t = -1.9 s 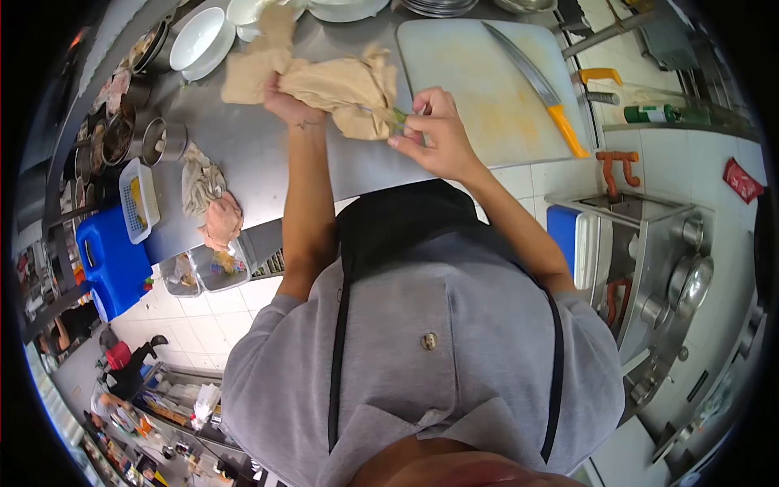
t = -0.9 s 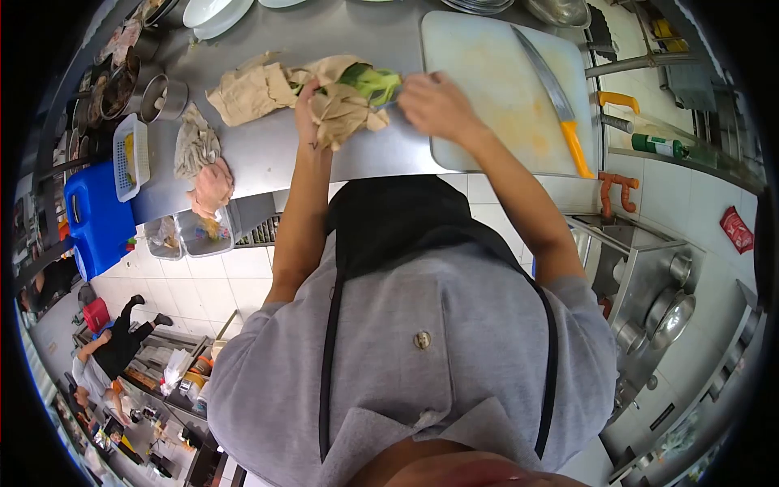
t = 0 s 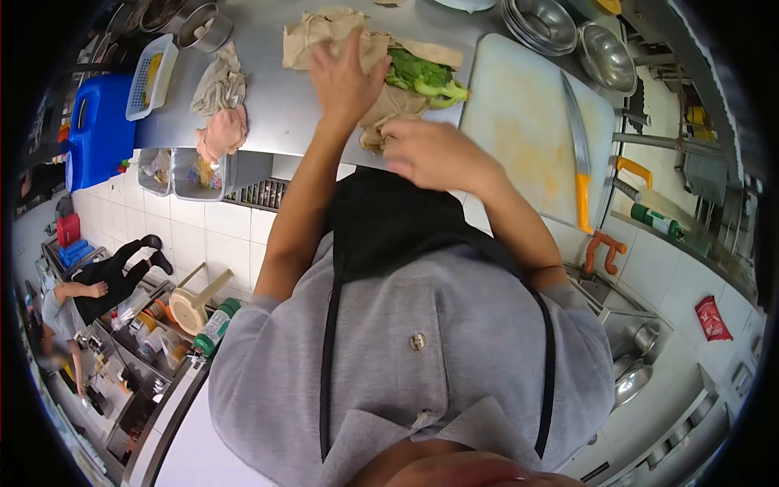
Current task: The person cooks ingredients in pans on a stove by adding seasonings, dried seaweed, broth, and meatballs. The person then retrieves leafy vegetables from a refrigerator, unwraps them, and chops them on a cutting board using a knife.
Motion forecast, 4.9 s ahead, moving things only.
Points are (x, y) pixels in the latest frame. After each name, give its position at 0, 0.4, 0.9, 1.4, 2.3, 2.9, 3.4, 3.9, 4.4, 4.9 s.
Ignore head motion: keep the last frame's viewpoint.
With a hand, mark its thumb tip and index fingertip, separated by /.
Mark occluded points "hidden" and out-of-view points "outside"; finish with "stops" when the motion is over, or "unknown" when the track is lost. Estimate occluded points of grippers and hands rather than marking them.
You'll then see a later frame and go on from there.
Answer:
brown wrapping paper: (353, 67) (356, 101) (338, 98) (324, 82) stops
knife with yellow handle: (579, 152) (579, 152) (579, 152) (579, 152) (579, 152) (579, 152) (583, 158) (563, 177) (559, 181) (557, 178)
light green lettuce head: (426, 79) (426, 79) (426, 79) (379, 89) (426, 98) (509, 132) (543, 126) (534, 127) (532, 130) (533, 135)
darker green lettuce head: hidden (341, 58) (341, 58) (340, 56) (315, 58) (340, 72) stops
left hand: (380, 58)/(356, 35) (317, 108)/(327, 100) (292, 120)/(294, 115) (294, 61)/(311, 34) (246, 76)/(241, 79) (476, 159)/(469, 141) (507, 128)/(503, 111) (492, 128)/(489, 113) (492, 132)/(495, 118) (487, 137)/(502, 128)
right hand: (403, 153)/(402, 144) (430, 35)/(429, 34) (428, 38)/(433, 27) (407, 127)/(432, 78) (469, 139)/(475, 127) (520, 190)/(511, 192) (584, 193)/(599, 185) (551, 219)/(559, 218) (549, 225)/(560, 229) (544, 222)/(555, 225)

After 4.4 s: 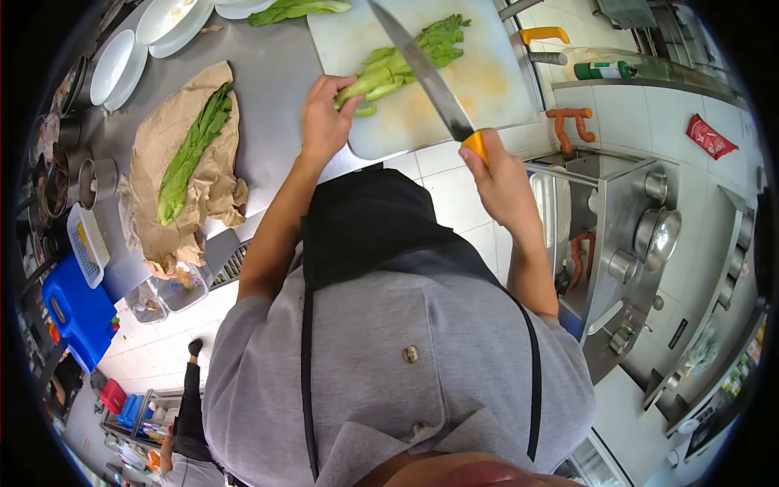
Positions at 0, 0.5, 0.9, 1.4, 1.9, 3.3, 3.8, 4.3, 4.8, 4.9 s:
knife with yellow handle: (444, 100) (439, 99) (437, 85) (449, 99) (488, 103) (514, 73) (514, 73) (524, 78) (531, 110) (524, 113)
light green lettuce head: (399, 66) (403, 70) (368, 85) (195, 103) (157, 128) stops
bunch of cut lettuce leaves: hidden hidden hidden (387, 72) (408, 74) (408, 109) (429, 109) stops
loose lettuce leaves: (296, 10) (296, 10) (296, 10) (296, 10) (296, 10) (296, 10) (279, 10) (397, 42) (412, 71) (411, 78)
left hand: (359, 96)/(352, 82) (355, 105)/(360, 88) (330, 109)/(327, 92) (157, 153)/(144, 149) (349, 62)/(355, 43) (368, 139)/(378, 133) (332, 10)/outside (439, 31)/(436, 15) (387, 67)/(391, 57) (439, 50)/(449, 45)
right hand: (465, 149)/(481, 145) (460, 149)/(476, 143) (447, 133)/(455, 132) (457, 129)/(453, 133) (490, 143)/(492, 141) (440, 114)/(428, 99) (471, 122)/(470, 108) (501, 124)/(512, 109) (511, 139)/(515, 131) (503, 145)/(505, 138)

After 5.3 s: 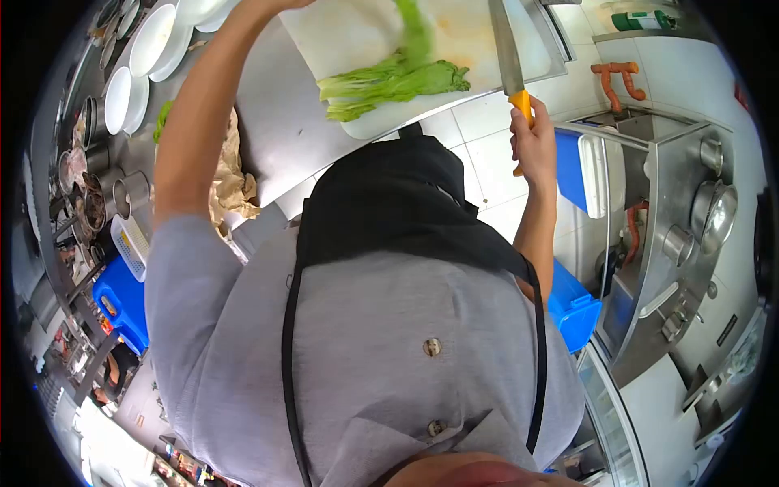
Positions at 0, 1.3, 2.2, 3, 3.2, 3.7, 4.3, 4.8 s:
knife with yellow handle: (510, 67) (303, 157) (313, 142) (360, 97) (371, 132) (366, 107) (407, 77) (406, 72)
bunch of cut lettuce leaves: (394, 84) (394, 84) (394, 84) (394, 84) (394, 84) (418, 66) (421, 58) (428, 54)
loose lettuce leaves: (414, 30) (412, 53) hidden hidden hidden hidden hidden hidden
left hand: outside (348, 74)/(346, 68) (351, 63)/(354, 48) (190, 209)/(169, 209) (329, 99)/(320, 83) (377, 94)/(371, 66) (388, 80)/(376, 44) (406, 75)/(406, 57)
right hand: (515, 111)/(519, 100) (400, 176)/(407, 135) (412, 162)/(416, 120) (450, 132)/(453, 114) (439, 152)/(450, 148) (421, 147)/(433, 147) (442, 137)/(452, 138) (439, 140)/(451, 142)

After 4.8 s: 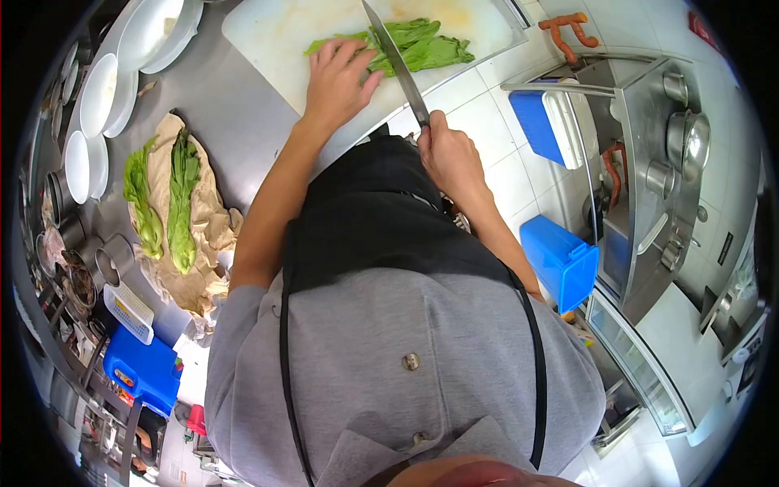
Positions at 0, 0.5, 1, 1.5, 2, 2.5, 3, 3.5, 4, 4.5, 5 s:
knife with yellow handle: (403, 75) (396, 73) (414, 62) (465, 59) (471, 60) (464, 63) (432, 57) (346, 43) outside outside outside
bunch of cut lettuce leaves: (399, 49) (399, 48) (396, 49) (374, 55) (352, 55) (344, 58) (370, 47) (313, 17) outside stops
lettuce tip scraps: hidden hidden hidden hidden hidden (464, 47) (464, 47) (464, 47) (464, 47) (454, 55) (190, 351)
left hand: (377, 73)/(373, 55) (371, 73)/(369, 64) (384, 65)/(379, 43) (383, 70)/(381, 44) (399, 65)/(399, 45) (407, 49)/(411, 36) (386, 72)/(365, 19) outside outside (438, 57)/(436, 50) (197, 350)/(190, 354)
right hand: (424, 133)/(436, 132) (413, 129)/(426, 127) (432, 118)/(441, 117) (463, 115)/(473, 120) (475, 115)/(483, 119) (479, 112)/(486, 112) (463, 111)/(470, 107) (368, 78)/(373, 78) outside (476, 5)/outside (200, 202)/(189, 204)

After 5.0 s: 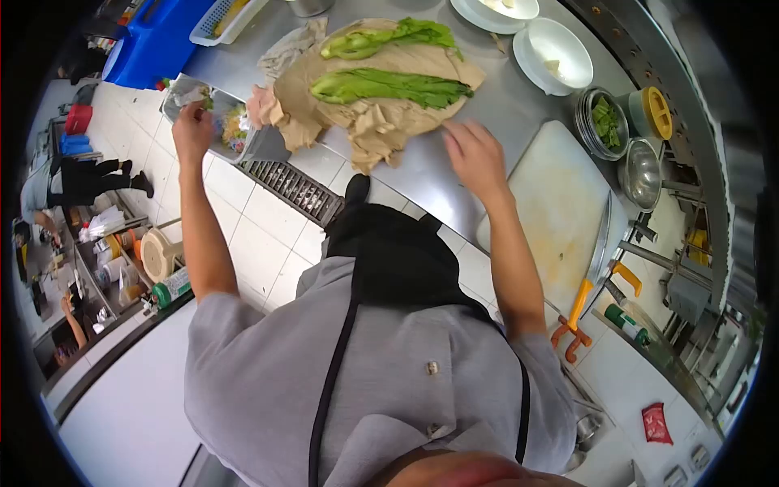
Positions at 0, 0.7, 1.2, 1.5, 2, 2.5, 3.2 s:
brown wrapping paper: (371, 95) (353, 95) (361, 100) stops
light green lettuce head: (383, 39) (350, 58) (374, 59) (400, 63) (390, 65) (392, 66) (423, 78)
single lettuce leaf: hidden (435, 54) (435, 54) (435, 54) (431, 45) (416, 50) (528, 177)
left hand: (209, 113)/(200, 103) (281, 85)/(283, 75) (279, 87)/(280, 84) (288, 79)/(284, 60) (365, 78)/(375, 37) (374, 47)/(383, 23) (522, 149)/(532, 147)
right hand: (451, 137)/(448, 125) (353, 86)/(332, 48) (365, 96)/(380, 55) (409, 78)/(412, 54) (450, 59)/(456, 58) (437, 59)/(441, 57) (576, 293)/(581, 290)

